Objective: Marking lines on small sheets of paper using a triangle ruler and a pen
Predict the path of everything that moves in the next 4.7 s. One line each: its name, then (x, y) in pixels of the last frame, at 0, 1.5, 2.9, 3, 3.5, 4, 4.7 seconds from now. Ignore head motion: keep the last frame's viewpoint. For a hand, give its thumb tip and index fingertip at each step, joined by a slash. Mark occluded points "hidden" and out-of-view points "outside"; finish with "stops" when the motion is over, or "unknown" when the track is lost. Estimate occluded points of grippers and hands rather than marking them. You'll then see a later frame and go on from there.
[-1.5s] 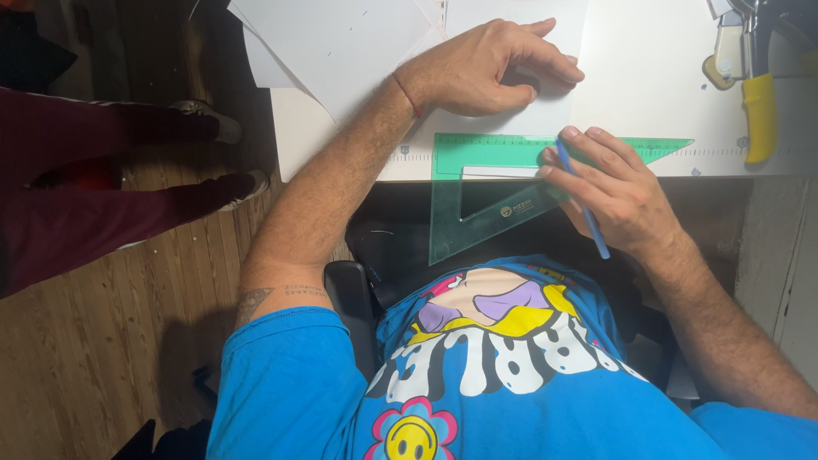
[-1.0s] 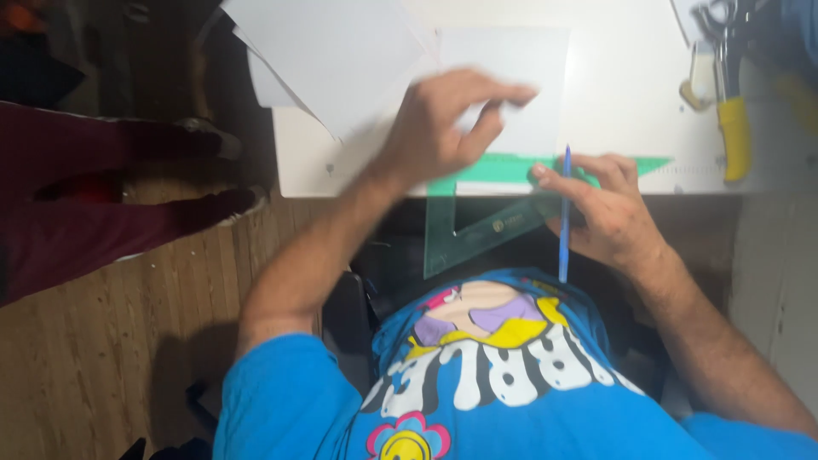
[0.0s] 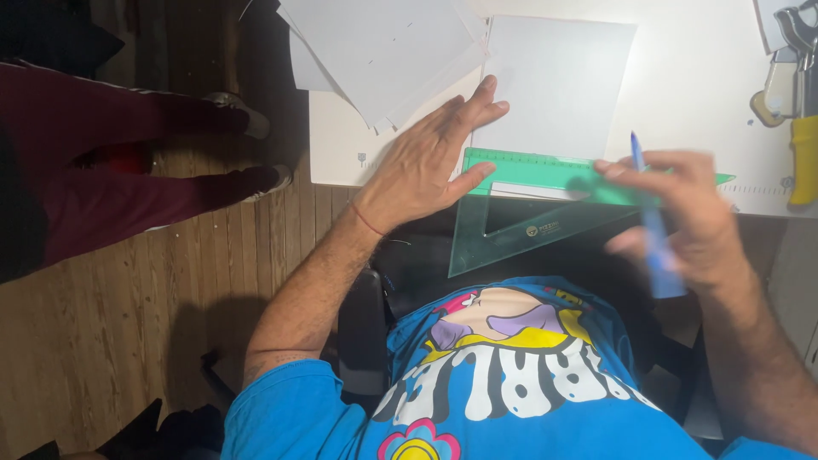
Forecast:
green triangle ruler: (539, 176) (552, 171) (691, 202) outside outside outside outside
blue pen: (652, 217) (673, 148) (779, 276) outside outside outside outside
small white paper sheet: (552, 102) (552, 102) (552, 102) (552, 102) (565, 120) (431, 9) (384, 29)
small white paper sheet: hidden hidden hidden hidden hidden (579, 203) (595, 158)
left hand: (494, 166)/(488, 85) (499, 161)/(500, 82) (501, 180)/(511, 125) (521, 210)/(529, 151) (529, 191)/(533, 181) (364, 20)/outside (530, 203)/(546, 166)
right hand: (615, 248)/(609, 176) (614, 153)/(600, 144) (746, 248)/(753, 234) (814, 243)/outside outside outside outside

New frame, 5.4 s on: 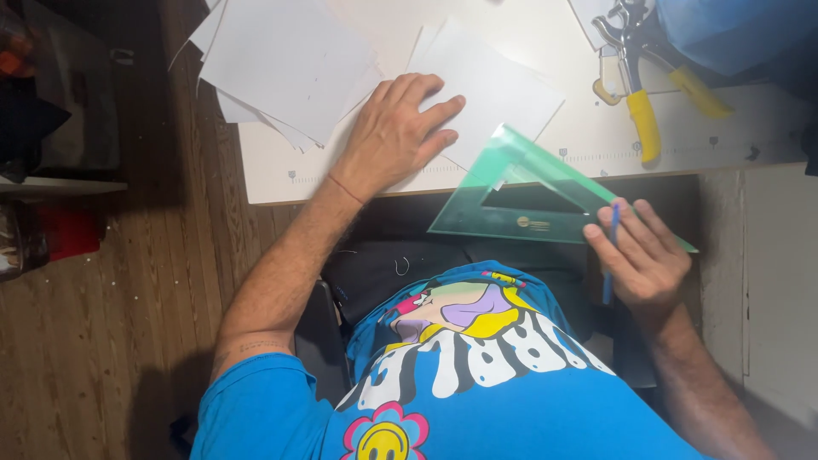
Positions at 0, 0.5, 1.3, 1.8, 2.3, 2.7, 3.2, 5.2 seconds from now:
green triangle ruler: (537, 172) (537, 170) (540, 169) (528, 172) (532, 171) (515, 164) (477, 176) (623, 354)
blue pen: (611, 253) (598, 239) (641, 160) (561, 129) (605, 137) (571, 230) (542, 223) hidden
small white paper sheet: (483, 100) (467, 116) (467, 115) (467, 115) (467, 115) (465, 97) (455, 122) (735, 291)
left hand: (450, 133)/(455, 104) (496, 151)/(498, 86) (501, 159)/(501, 90) (500, 159)/(500, 90) (498, 160)/(500, 92) (476, 150)/(505, 103) (500, 95)/(518, 82) (637, 315)/(646, 306)
right hand: (598, 224)/(589, 226) (582, 215)/(573, 214) (623, 148)/(612, 116) (521, 134)/(510, 126) (560, 127)/(543, 119) (551, 223)/(541, 201) (519, 208)/(510, 201) (703, 357)/(711, 352)

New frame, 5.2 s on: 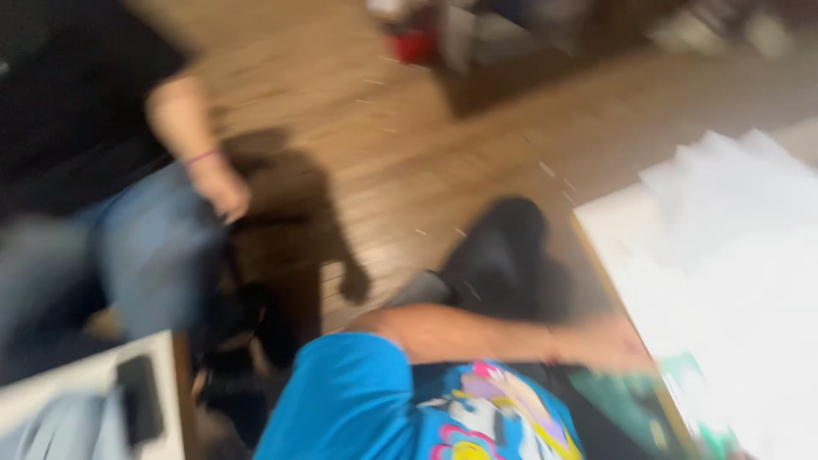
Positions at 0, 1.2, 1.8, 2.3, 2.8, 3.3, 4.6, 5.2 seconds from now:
green triangle ruler: (639, 402) (536, 204) (544, 202) (535, 201) stops
blue pen: hidden (577, 168) (584, 160) (584, 159) (564, 155) (559, 152) (615, 137) (609, 145)
small white paper sheet: (760, 358) (520, 142) stops
left hand: (659, 366)/(668, 358) (527, 273)/(519, 207) stops
right hand: (720, 418)/(728, 414) (549, 168)/(537, 157) (565, 164)/(544, 147) (564, 167)/(547, 144) (520, 162)/(502, 146) (511, 177)/(505, 172) (561, 163)/(550, 162) (564, 174)/(554, 178)

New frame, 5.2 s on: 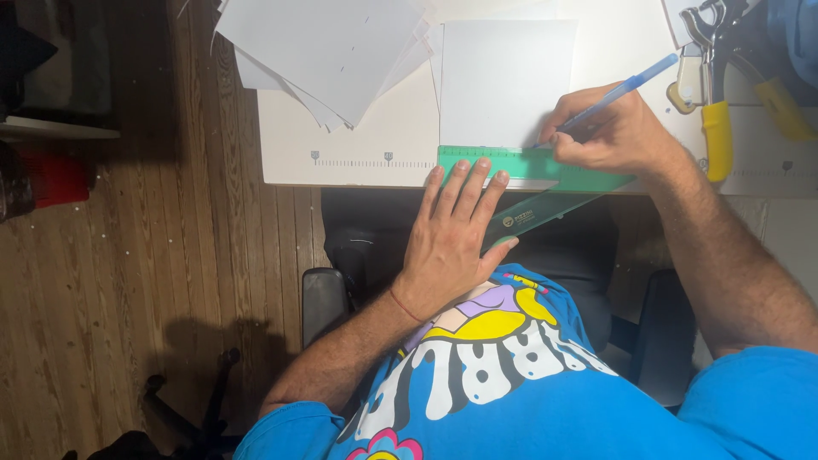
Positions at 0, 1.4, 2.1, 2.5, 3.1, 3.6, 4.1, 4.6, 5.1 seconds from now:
green triangle ruler: (524, 167) (772, 196) (755, 187) (701, 176) (606, 182) (578, 184) (581, 186) (587, 187) (580, 189)
blue pen: (606, 100) (777, 318) (712, 284) (716, 289) (685, 279) (651, 268) (656, 266) (713, 272) (636, 147)
small white paper sheet: (506, 100) (512, 120) (498, 89) outside (326, 7) stops
small white paper sheet: hidden hidden hidden (535, 136) (552, 107) (540, 107) (534, 110) stops
left hand: (518, 241)/(504, 174) (470, 204)/(473, 193) (411, 84)/(417, 77) (345, 90)/(355, 84) (521, 135)/(536, 97) (538, 176)/(528, 109) (533, 178)/(536, 106) stops
right hand: (556, 136)/(546, 140) (756, 269)/(765, 261) (686, 241)/(655, 253) (693, 250)/(684, 242) (669, 271)/(670, 235) (622, 249)/(635, 226) (632, 241)/(633, 223) (647, 298)/(679, 218) (577, 141)/(571, 135)

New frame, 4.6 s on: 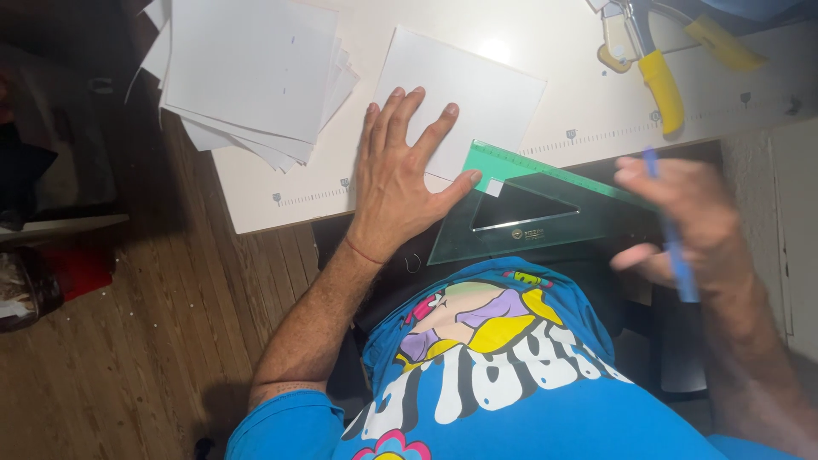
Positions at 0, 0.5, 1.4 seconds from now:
green triangle ruler: (527, 170) (521, 174) (508, 176)
blue pen: (670, 226) (563, 121) (596, 236)
right hand: (613, 267)/(624, 180) (505, 129)/(500, 124) (547, 258)/(544, 206)

